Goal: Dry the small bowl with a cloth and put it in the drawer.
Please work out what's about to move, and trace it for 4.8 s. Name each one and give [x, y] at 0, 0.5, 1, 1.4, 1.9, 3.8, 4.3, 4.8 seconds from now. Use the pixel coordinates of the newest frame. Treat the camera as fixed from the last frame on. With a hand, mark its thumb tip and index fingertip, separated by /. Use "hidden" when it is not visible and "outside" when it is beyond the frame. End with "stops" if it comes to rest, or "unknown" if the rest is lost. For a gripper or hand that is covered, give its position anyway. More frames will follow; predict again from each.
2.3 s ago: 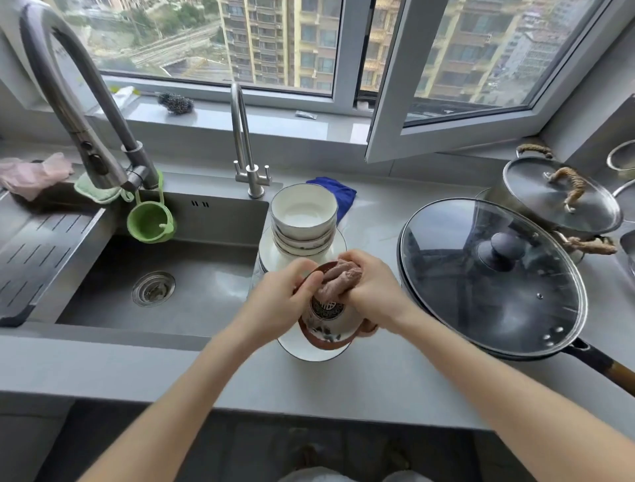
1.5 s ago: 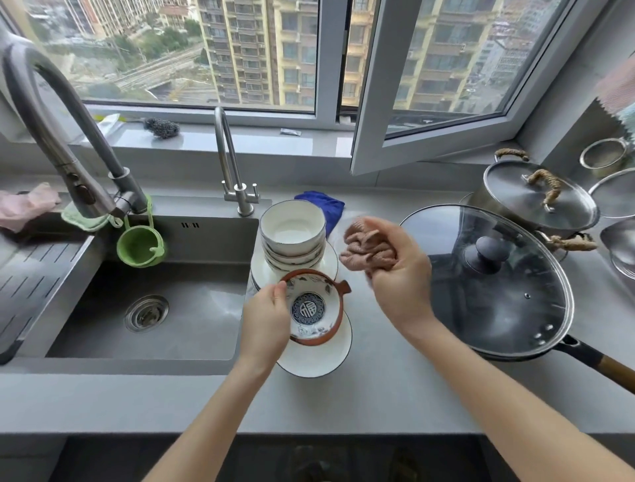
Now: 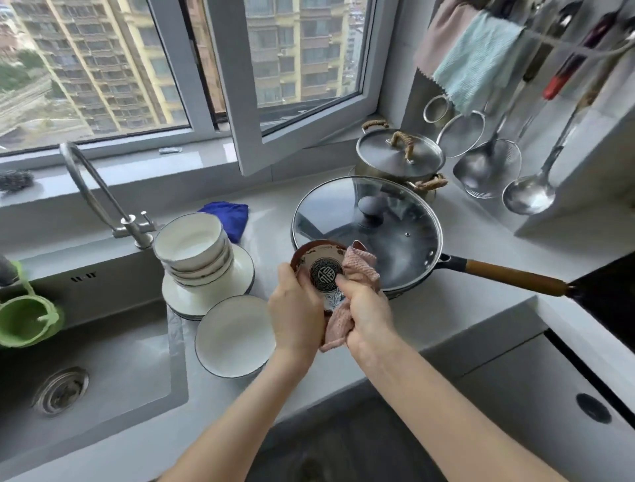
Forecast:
small patterned bowl with orange rim: [323, 272] outside outside hidden hidden hidden outside outside
pink cloth: [353, 283] outside outside outside hidden hidden hidden hidden
left hand: [300, 267]/[301, 277] outside outside outside outside outside unknown
right hand: [332, 278]/[337, 278] outside outside outside unknown

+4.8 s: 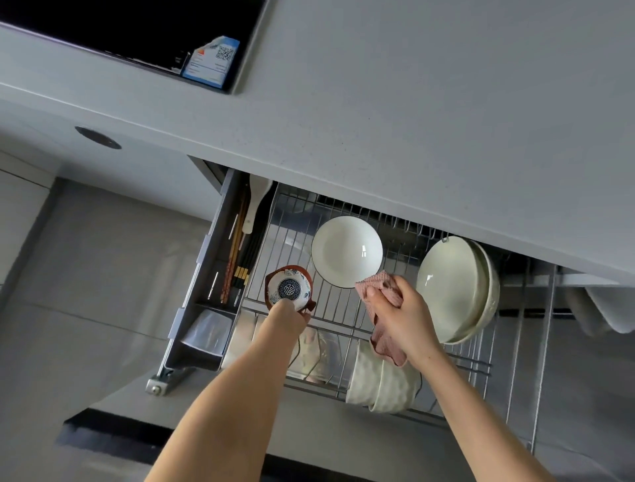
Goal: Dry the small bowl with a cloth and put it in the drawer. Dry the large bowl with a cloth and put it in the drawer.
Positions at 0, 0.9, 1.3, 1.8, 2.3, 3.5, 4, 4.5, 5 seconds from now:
small patterned bowl with orange rim: [289, 288] outside hidden hidden hidden hidden hidden hidden hidden
pink cloth: [382, 313] outside hidden hidden hidden hidden hidden hidden hidden
left hand: [297, 303]/[299, 300] outside unknown
right hand: [369, 286]/[371, 280] outside unknown

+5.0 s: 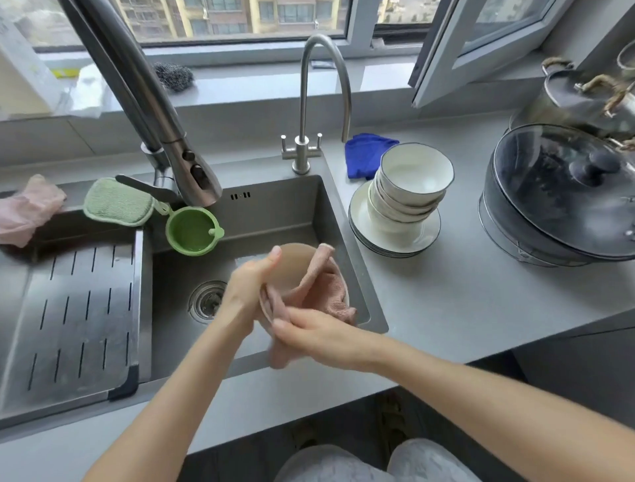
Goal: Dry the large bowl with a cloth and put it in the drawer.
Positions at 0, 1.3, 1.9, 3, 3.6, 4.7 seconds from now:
pink cloth: [314, 296] [341, 289] [329, 277] [365, 259] [387, 244] [316, 328]
large white bowl with dark rim: [302, 288] [331, 250] [331, 240] [323, 258] [331, 246] [314, 271]
left hand: [284, 244]/[289, 274] [317, 243]/[306, 225] [312, 251]/[305, 212] [297, 249]/[304, 241] [309, 286]/[322, 267] [297, 219]/[308, 248]
right hand: [271, 322]/[270, 343] [345, 268]/[344, 258] [333, 260]/[341, 254] [370, 235]/[371, 181] [360, 165]/[337, 179] [301, 314]/[278, 306]

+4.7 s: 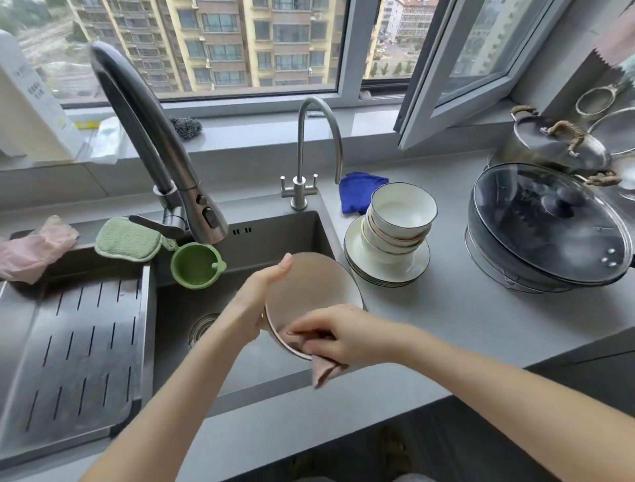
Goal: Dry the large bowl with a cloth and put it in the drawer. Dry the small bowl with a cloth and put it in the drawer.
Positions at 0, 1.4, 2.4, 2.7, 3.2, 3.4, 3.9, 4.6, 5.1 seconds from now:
pink cloth: [316, 356] outside hidden hidden outside outside outside outside outside
large white bowl with dark rim: [313, 301] hidden hidden hidden outside outside outside hidden hidden
left hand: [297, 254]/[306, 279] outside outside outside outside outside outside outside outside
right hand: [301, 342]/[280, 335] outside unknown

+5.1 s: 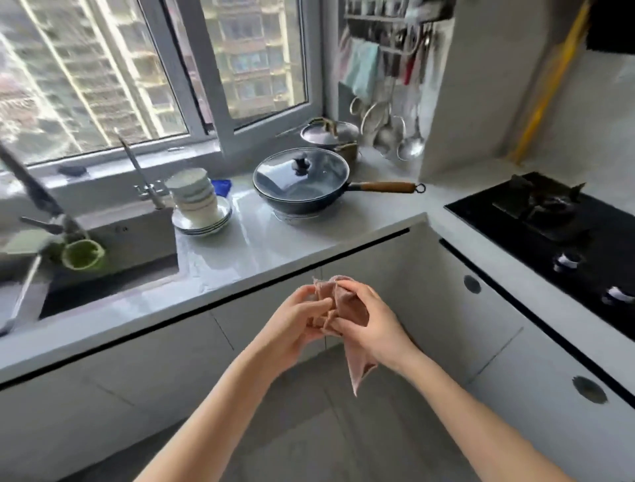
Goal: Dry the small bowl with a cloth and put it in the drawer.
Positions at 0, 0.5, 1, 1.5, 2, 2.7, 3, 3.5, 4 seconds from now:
pink cloth: [344, 316] [258, 201] [229, 162] [212, 154] [202, 164] [195, 152] [170, 167] [178, 200] [147, 155]
small white bowl with dark rim: [188, 181] [188, 181] [187, 177] [183, 168] [183, 171] [178, 162] [172, 173] [168, 188] [155, 194]
left hand: [335, 306]/[337, 292] [191, 205]/[190, 202] [193, 192]/[191, 199] [189, 181]/[180, 184] [163, 154]/[167, 157] [165, 148]/[180, 155] [156, 157]/[176, 160] [154, 168]/[170, 179] [138, 175]/[159, 182]
right hand: [329, 322]/[332, 285] [251, 199]/[246, 180] [226, 163]/[218, 149] [217, 140]/[212, 142] [200, 165]/[194, 151] [191, 155]/[185, 140] [175, 162]/[177, 167] [179, 189]/[176, 198] [147, 150]/[135, 145]

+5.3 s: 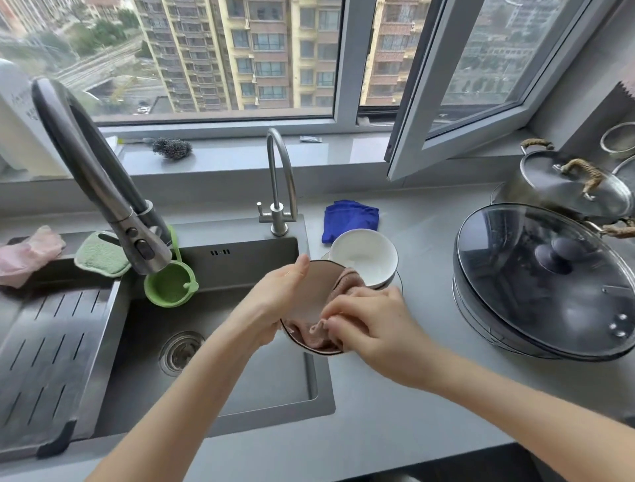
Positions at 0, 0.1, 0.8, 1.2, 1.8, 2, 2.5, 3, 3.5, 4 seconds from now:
pink cloth: [327, 318] [339, 310] [360, 267] [339, 251] [357, 266] [359, 242] [366, 233] [365, 230] [497, 383] hidden
small white bowl with dark rim: [319, 304] [327, 293] [340, 263] [333, 293] [343, 253] [342, 272] [347, 222] [346, 272] [423, 335] outside
left hand: [307, 249]/[316, 265] [304, 245]/[326, 264] [309, 222]/[324, 226] [328, 249]/[333, 246] [316, 252]/[309, 230] [322, 242]/[324, 240] [312, 240]/[311, 228] [315, 239]/[324, 243] [408, 317]/[416, 327] outside
right hand: [328, 315]/[317, 326] [339, 294]/[345, 319] [335, 258]/[346, 241] [344, 257]/[329, 239] [334, 264]/[350, 253] [358, 242]/[356, 233] [348, 230]/[371, 218] [357, 240]/[366, 218] [512, 357]/[478, 336] unknown

